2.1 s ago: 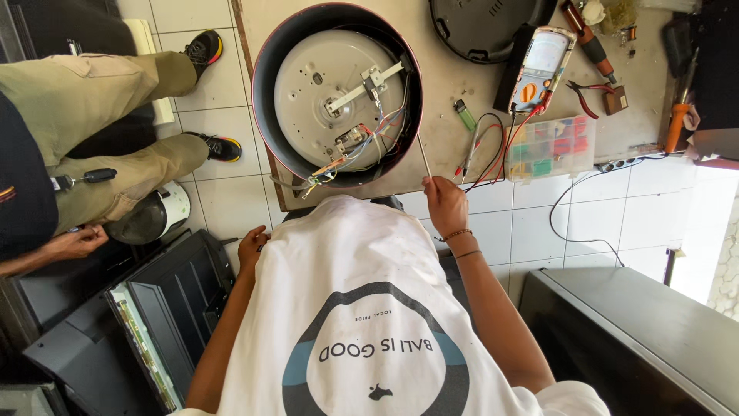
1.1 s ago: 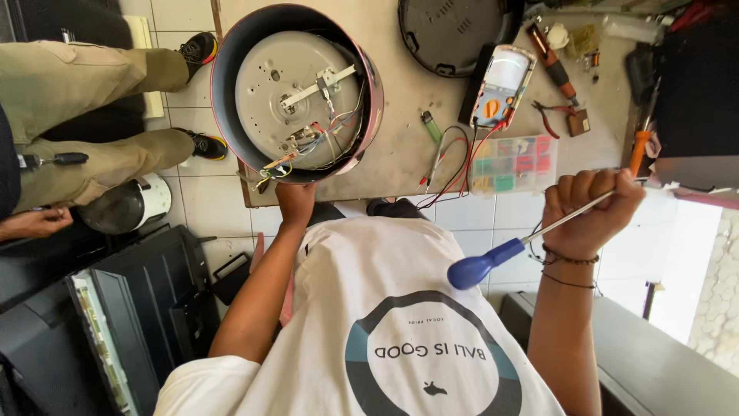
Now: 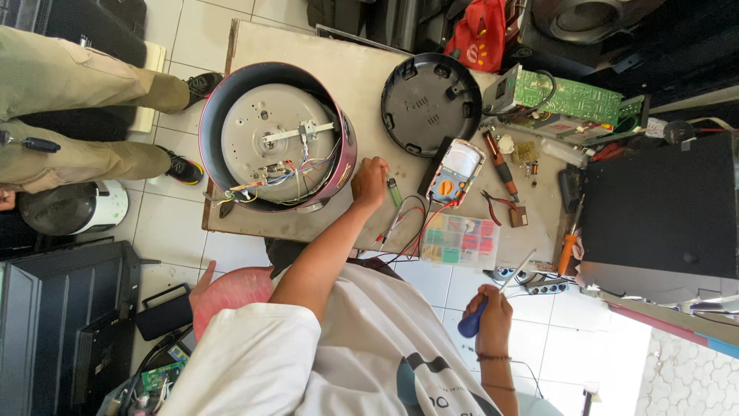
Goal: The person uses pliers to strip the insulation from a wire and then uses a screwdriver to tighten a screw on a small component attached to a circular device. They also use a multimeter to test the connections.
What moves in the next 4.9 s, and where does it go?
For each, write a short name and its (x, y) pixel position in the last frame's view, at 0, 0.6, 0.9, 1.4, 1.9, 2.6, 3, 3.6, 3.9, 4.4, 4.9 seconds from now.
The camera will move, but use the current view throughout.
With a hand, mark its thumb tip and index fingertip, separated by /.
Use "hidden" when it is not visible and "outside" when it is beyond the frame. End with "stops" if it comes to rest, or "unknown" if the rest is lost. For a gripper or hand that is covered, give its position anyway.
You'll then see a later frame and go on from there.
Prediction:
blue-handled screwdriver: (493, 297) (476, 294) (461, 287) (435, 252) (366, 239) (319, 216) (300, 200) (295, 182) (287, 167) stops
left hand: (388, 165)/(389, 170) (366, 183)/(371, 177) (381, 188)/(378, 180) (389, 214)/(392, 211) (344, 259)/(347, 247) (244, 185)/(250, 171) (256, 196)/(266, 188) (264, 193)/(272, 188) (262, 186)/(269, 181) stops
right hand: (488, 294)/(478, 296) (470, 297)/(459, 303) (455, 297)/(447, 305) (419, 263)/(416, 262) (343, 261)/(345, 250) (289, 236)/(297, 235) (271, 211)/(279, 205) (270, 199)/(275, 192) (263, 189)/(268, 182) stops

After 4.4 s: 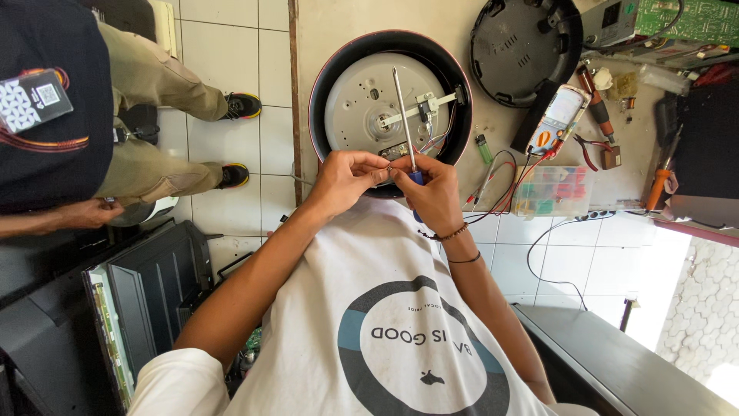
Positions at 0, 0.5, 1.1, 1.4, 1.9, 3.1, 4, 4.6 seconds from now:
blue-handled screwdriver: (411, 153) (411, 153) (410, 153) (410, 148) (408, 149) (401, 147) (407, 141) (397, 135)
left hand: (392, 178)/(392, 167) (392, 182)/(391, 168) (391, 175)/(392, 174) (392, 175)/(394, 172) (390, 173)/(393, 172) (391, 179)/(399, 165) (381, 179)/(386, 175) (383, 180)/(382, 183)
right hand: (397, 180)/(395, 172) (399, 180)/(398, 173) (398, 180)/(396, 173) (396, 179)/(395, 171) (396, 179)/(395, 173) (397, 171)/(395, 167) (400, 169)/(399, 165) (393, 161)/(392, 157)

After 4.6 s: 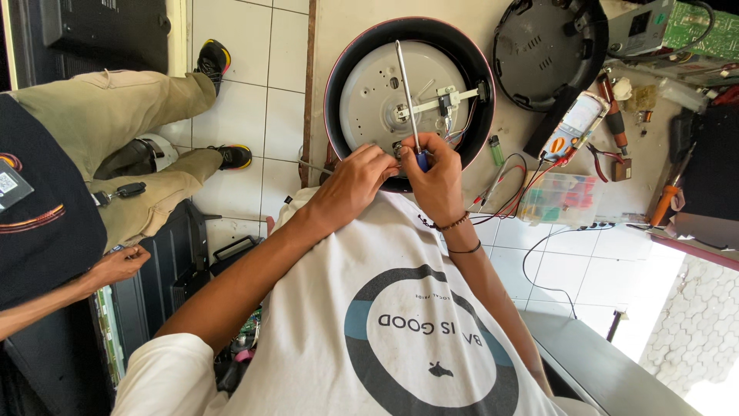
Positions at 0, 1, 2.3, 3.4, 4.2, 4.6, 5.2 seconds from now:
blue-handled screwdriver: (415, 129) (426, 124) (416, 138) (414, 149) (416, 150) (437, 148) (436, 229)
left hand: (396, 174)/(395, 177) (402, 187)/(399, 190) (394, 166)/(394, 174) (398, 173)/(401, 172) (406, 163)/(409, 159) (404, 162)/(403, 160) (403, 176)/(403, 177)
right hand: (408, 155)/(407, 151) (413, 146)/(414, 141) (408, 165)/(406, 161) (411, 169)/(409, 164) (412, 169)/(412, 165) (418, 186)/(437, 154) (442, 268)/(445, 246)

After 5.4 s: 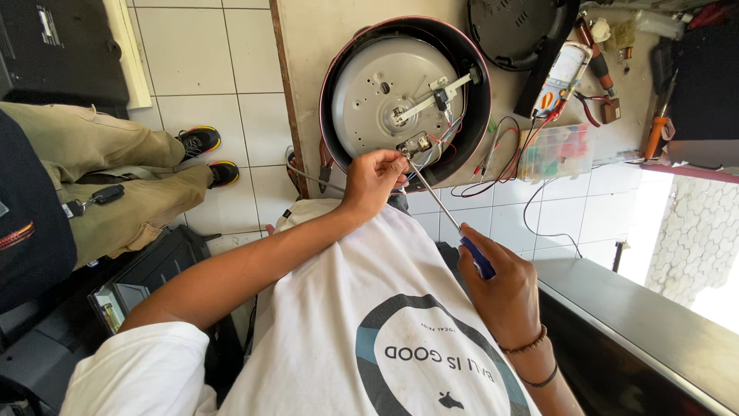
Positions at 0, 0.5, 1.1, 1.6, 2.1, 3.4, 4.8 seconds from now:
blue-handled screwdriver: (453, 221) (450, 224) (450, 219) (434, 211) (433, 207) (432, 196) (439, 197)
right hand: (464, 258)/(464, 237) (460, 259)/(462, 238) (463, 250)/(459, 227) (462, 274)/(455, 240) (455, 252)/(451, 223) (456, 239)/(455, 223) (449, 224)/(465, 230)

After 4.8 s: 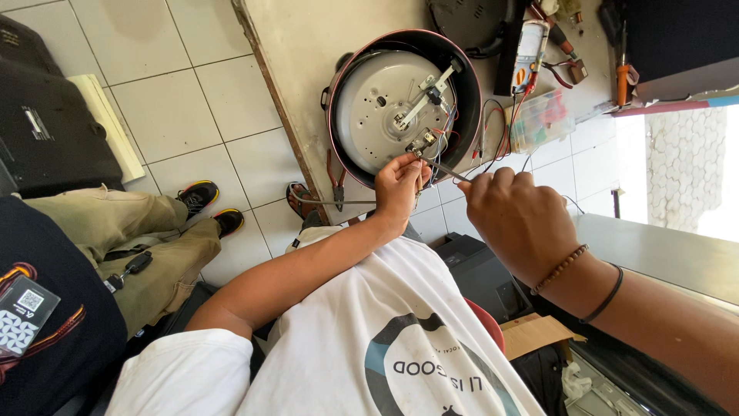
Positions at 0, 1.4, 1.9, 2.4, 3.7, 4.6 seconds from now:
blue-handled screwdriver: (468, 181) (471, 180) (466, 184) (468, 187) (461, 174) (501, 77)
right hand: (484, 203)/(499, 205) (500, 200)/(495, 183) (481, 199)/(479, 192) (481, 202)/(479, 218) (479, 205)/(493, 200) (471, 124)/(491, 130)

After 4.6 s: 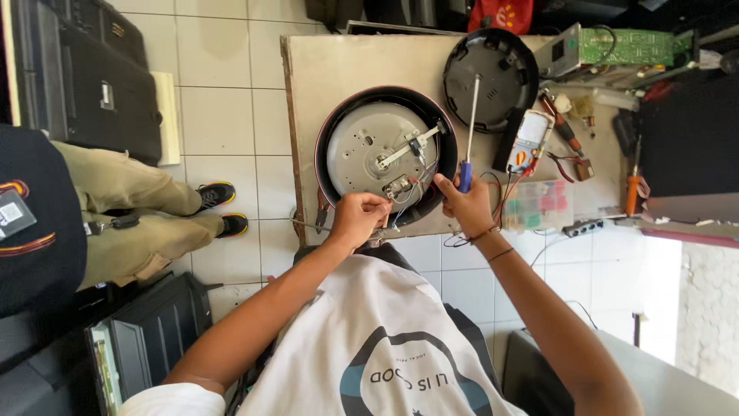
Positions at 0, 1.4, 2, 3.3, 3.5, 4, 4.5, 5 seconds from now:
blue-handled screwdriver: (470, 144) (415, 214) (425, 234) (408, 277) (445, 280) (423, 264) (431, 300) (445, 274)
open maroon rice cooker body: (386, 159) (382, 143) (382, 143) (382, 143) (382, 143) (390, 150) (374, 151) (320, 161)
grey power cable: (312, 226) (400, 260) (401, 230) (372, 259) (403, 256) (402, 251) (366, 226) (366, 226)
left hand: (393, 210)/(394, 202) (403, 239)/(398, 230) (388, 227)/(391, 224) (371, 218)/(366, 220) (354, 202)/(354, 204) (365, 228)/(367, 222) (361, 221)/(365, 220) (343, 287)/(344, 292)
right hand: (437, 179)/(454, 190) (405, 240)/(391, 234) (411, 240)/(407, 246) (383, 287)/(377, 273) (415, 283)/(410, 267) (404, 262)/(397, 252) (416, 283)/(415, 278) (451, 266)/(438, 264)

